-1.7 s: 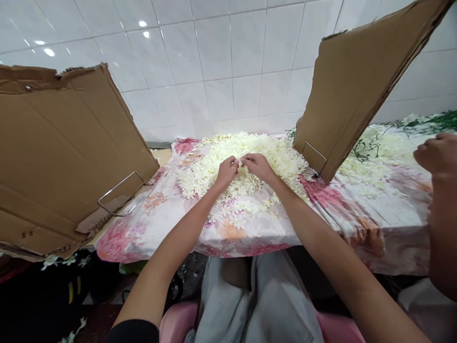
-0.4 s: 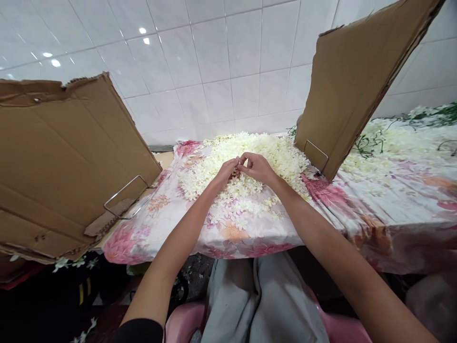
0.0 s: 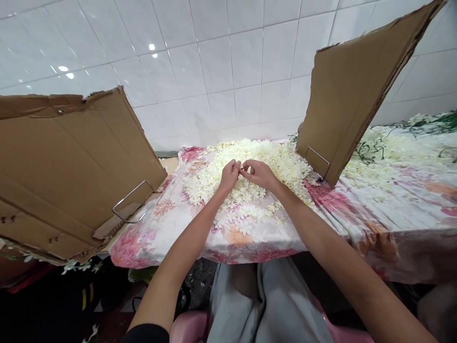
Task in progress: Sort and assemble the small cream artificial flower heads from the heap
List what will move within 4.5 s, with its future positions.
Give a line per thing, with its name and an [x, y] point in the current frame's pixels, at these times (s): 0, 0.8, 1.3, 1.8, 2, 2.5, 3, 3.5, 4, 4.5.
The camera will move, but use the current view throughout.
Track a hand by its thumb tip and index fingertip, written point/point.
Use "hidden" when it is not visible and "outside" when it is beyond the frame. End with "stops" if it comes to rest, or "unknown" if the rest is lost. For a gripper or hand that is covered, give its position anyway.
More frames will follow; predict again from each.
left hand: [242, 159]/[237, 171] [243, 160]/[236, 173] [244, 161]/[240, 175] [244, 163]/[242, 171] [244, 165]/[242, 172] [246, 171]/[245, 171] [243, 176]/[245, 175] [250, 163]/[248, 167] [248, 165]/[244, 169] [251, 164]/[245, 174]
right hand: [240, 171]/[244, 172] [239, 170]/[247, 176] [244, 165]/[245, 172] [243, 166]/[244, 167] [244, 166]/[245, 167] [246, 165]/[247, 168] [241, 171]/[245, 173] [246, 163]/[252, 165] [247, 167]/[250, 169] [249, 166]/[251, 167]

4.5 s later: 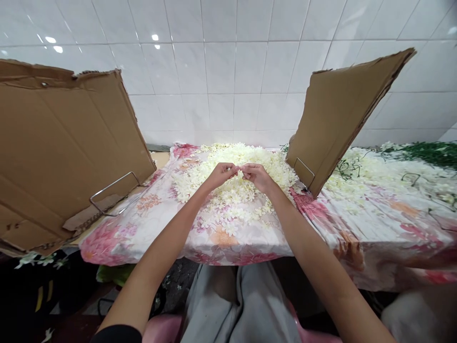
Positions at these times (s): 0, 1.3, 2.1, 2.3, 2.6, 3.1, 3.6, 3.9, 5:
right hand: [241, 169]/[243, 170] [243, 166]/[247, 168] [249, 164]/[251, 164] [242, 169]/[242, 169] [240, 169]/[240, 171] [239, 168]/[242, 172] [239, 167]/[242, 170] [238, 168]/[243, 172] [236, 170]/[240, 174]

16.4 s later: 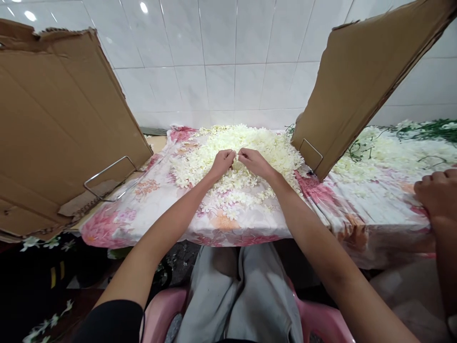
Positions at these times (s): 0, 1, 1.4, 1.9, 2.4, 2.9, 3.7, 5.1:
left hand: [237, 151]/[232, 162] [241, 150]/[238, 161] [242, 155]/[238, 160] [243, 152]/[236, 161] [246, 156]/[237, 162] [244, 153]/[236, 153] [245, 154]/[238, 160] [227, 149]/[225, 156]
right hand: [239, 158]/[241, 161] [244, 152]/[243, 155] [245, 153]/[243, 156] [239, 148]/[241, 153] [238, 150]/[244, 154] [242, 148]/[246, 150] [239, 150]/[244, 155] [237, 151]/[245, 156]

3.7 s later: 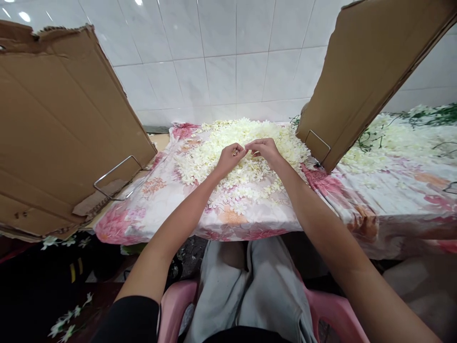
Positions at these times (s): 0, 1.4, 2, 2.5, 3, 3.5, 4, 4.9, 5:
left hand: [249, 148]/[243, 154] [230, 144]/[229, 151] [248, 148]/[240, 152] [245, 146]/[239, 153] [238, 146]/[236, 153] [245, 147]/[238, 153] [242, 146]/[237, 153] [248, 151]/[240, 150] [249, 150]/[241, 151]

